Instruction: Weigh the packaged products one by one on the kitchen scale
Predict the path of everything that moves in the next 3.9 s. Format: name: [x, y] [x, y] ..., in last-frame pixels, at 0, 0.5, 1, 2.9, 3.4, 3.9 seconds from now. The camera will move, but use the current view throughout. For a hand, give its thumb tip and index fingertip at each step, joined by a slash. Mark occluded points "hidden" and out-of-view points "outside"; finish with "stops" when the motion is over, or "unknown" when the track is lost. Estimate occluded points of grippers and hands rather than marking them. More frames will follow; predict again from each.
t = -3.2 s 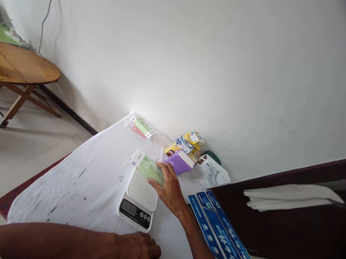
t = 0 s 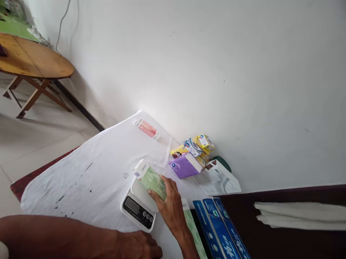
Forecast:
light green toothpaste box: [151, 181] [157, 191] [183, 208] [204, 234] stops
pink toothpaste box: [147, 129] [147, 129] [147, 129] [151, 158] [152, 183] [165, 194]
right hand: [151, 186]/[158, 175] [159, 194]/[173, 176] [177, 216]/[188, 203] [151, 165]/[157, 160] [154, 191]/[167, 175] [164, 206]/[175, 194]

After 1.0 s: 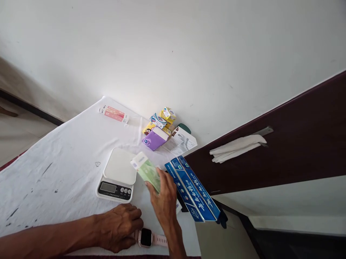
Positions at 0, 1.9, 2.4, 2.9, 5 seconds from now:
light green toothpaste box: [149, 173] [170, 185] stops
pink toothpaste box: [114, 114] [117, 141] [118, 162] [132, 167] [124, 167]
right hand: [148, 181]/[155, 168] [120, 148]/[125, 142] [124, 168]/[133, 151] [136, 177]/[143, 165] [127, 175]/[136, 160]

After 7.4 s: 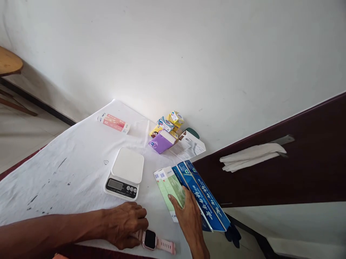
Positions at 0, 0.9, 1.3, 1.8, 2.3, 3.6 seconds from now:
light green toothpaste box: [165, 194] [165, 194] [165, 194] [165, 194] [165, 194] [131, 162]
light green toothpaste box: [176, 189] [136, 167] [132, 161] [117, 118] stops
left hand: [136, 246]/[140, 233] [139, 247]/[141, 231] [143, 232]/[138, 230] unknown
right hand: [171, 194]/[181, 184] [140, 170]/[150, 152] [134, 167]/[138, 154] [118, 123]/[121, 115] [122, 133]/[129, 121] [132, 171]/[139, 158]

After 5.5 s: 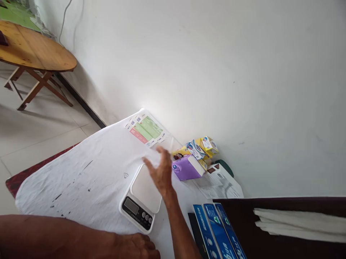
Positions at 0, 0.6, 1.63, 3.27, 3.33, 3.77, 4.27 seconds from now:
blue toothpaste box: [227, 232] [227, 232] [174, 204] [128, 137] [129, 139] [131, 143] [131, 143]
blue toothpaste box: [208, 233] [208, 233] [208, 233] [208, 233] [208, 233] [213, 237] [206, 223]
right hand: [143, 156]/[153, 146] [131, 180]/[140, 172] [171, 214]/[181, 202] [131, 149]/[138, 135] [132, 152]/[141, 136] [209, 230]/[223, 223] [205, 230]/[210, 217]

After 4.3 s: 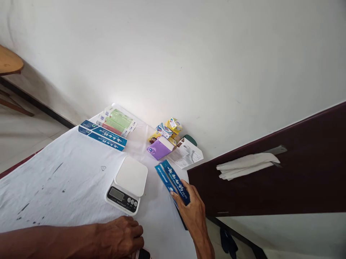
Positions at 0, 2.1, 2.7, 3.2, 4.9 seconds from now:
blue toothpaste box: [174, 184] [104, 131] stops
black and white R&O box: [183, 219] [183, 219] [178, 197] [130, 170] [110, 124]
right hand: [174, 190]/[178, 180] [132, 149]/[137, 138] [177, 196]/[181, 192] [133, 177]/[133, 164] [119, 138]/[124, 128]

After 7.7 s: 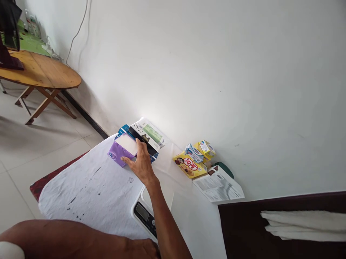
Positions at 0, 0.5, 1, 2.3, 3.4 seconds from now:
yellow soap box: [206, 149] [206, 149] [206, 149] [178, 196] [144, 171]
right hand: [123, 158]/[134, 138] [192, 200]/[193, 194] [216, 162]/[223, 160] [186, 209]/[193, 191] [206, 197]/[195, 194]

